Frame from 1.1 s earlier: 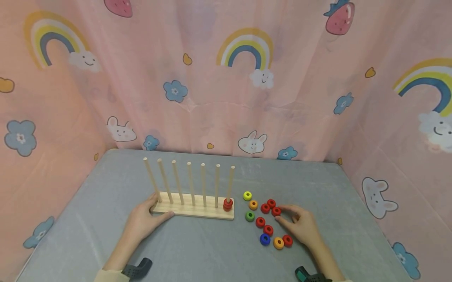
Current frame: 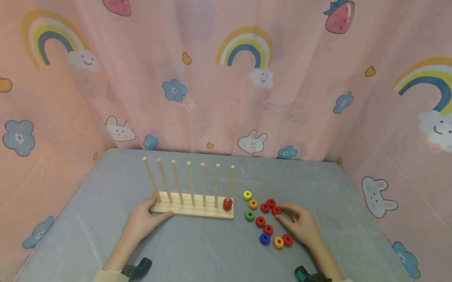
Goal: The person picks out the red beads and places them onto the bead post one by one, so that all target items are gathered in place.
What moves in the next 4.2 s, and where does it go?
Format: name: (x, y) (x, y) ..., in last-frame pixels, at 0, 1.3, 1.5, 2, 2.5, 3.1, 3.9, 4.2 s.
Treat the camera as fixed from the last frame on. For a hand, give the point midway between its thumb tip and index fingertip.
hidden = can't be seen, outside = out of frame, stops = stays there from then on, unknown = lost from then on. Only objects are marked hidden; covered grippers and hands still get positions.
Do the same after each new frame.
red wooden bead: (277, 211) (279, 209) (279, 209) (279, 208) (280, 204) (282, 201) (283, 199) (280, 197)
right hand: (282, 211) (283, 210) (283, 210) (284, 208) (286, 205) (287, 201) (288, 200) (285, 198)

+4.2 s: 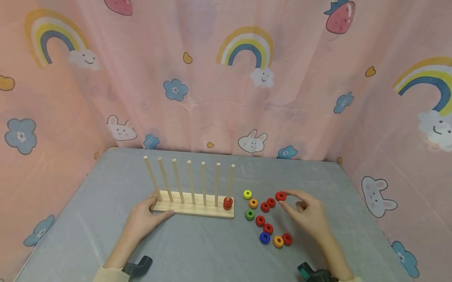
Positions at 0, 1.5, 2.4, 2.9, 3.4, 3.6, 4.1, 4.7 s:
red wooden bead: (280, 196) (257, 185) (242, 183) (239, 182) (240, 178) (240, 176) (242, 169) (242, 165)
right hand: (285, 197) (262, 186) (249, 184) (245, 182) (245, 179) (246, 176) (248, 171) (247, 166)

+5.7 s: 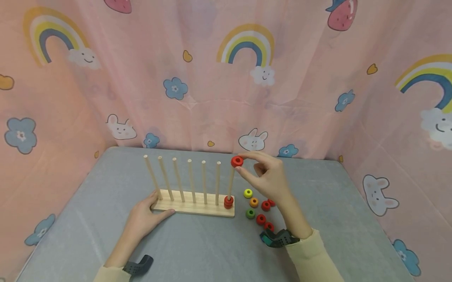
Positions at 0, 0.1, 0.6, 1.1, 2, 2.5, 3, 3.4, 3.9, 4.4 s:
red wooden bead: (237, 161) (236, 161) (234, 162) (234, 164) (233, 166) (233, 166) (233, 166) (233, 169) (229, 196) (229, 196)
right hand: (243, 162) (242, 162) (241, 163) (240, 165) (239, 168) (239, 168) (239, 168) (239, 168) (240, 168) (245, 171)

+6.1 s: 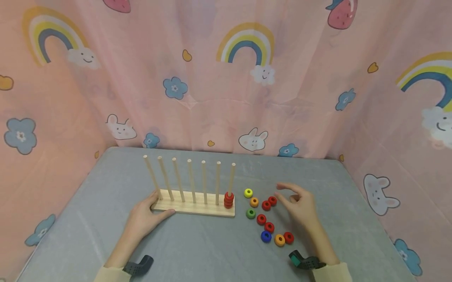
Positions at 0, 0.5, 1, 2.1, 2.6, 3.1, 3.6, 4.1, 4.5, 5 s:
red wooden bead: (273, 201) (273, 201) (273, 201) (272, 201) (273, 200) (273, 198) (277, 193) (279, 188) stops
right hand: (281, 189) (282, 196) (279, 199) (278, 201) (278, 200) (278, 198) (282, 193) (285, 189) stops

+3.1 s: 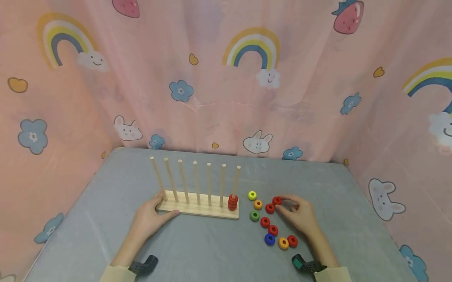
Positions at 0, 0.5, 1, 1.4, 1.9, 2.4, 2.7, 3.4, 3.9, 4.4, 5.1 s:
red wooden bead: (277, 201) (281, 195) (283, 191) (286, 189) (285, 190) (280, 191) (276, 189) (262, 184) (251, 183) (246, 181) (246, 176)
right hand: (282, 201) (286, 196) (289, 192) (291, 190) (290, 190) (285, 191) (281, 189) (267, 184) (256, 184) (251, 182) (252, 177)

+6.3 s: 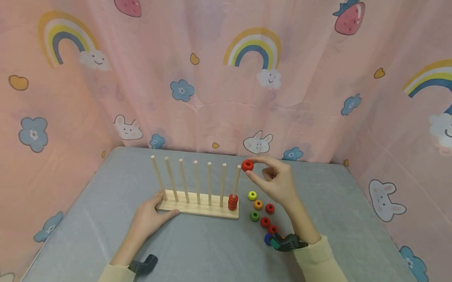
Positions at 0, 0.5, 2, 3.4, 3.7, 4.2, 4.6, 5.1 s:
red wooden bead: (247, 165) (245, 164) (238, 169) (234, 194) stops
right hand: (253, 167) (251, 165) (244, 170) (244, 170) (244, 170) (246, 172) (255, 178) (274, 188)

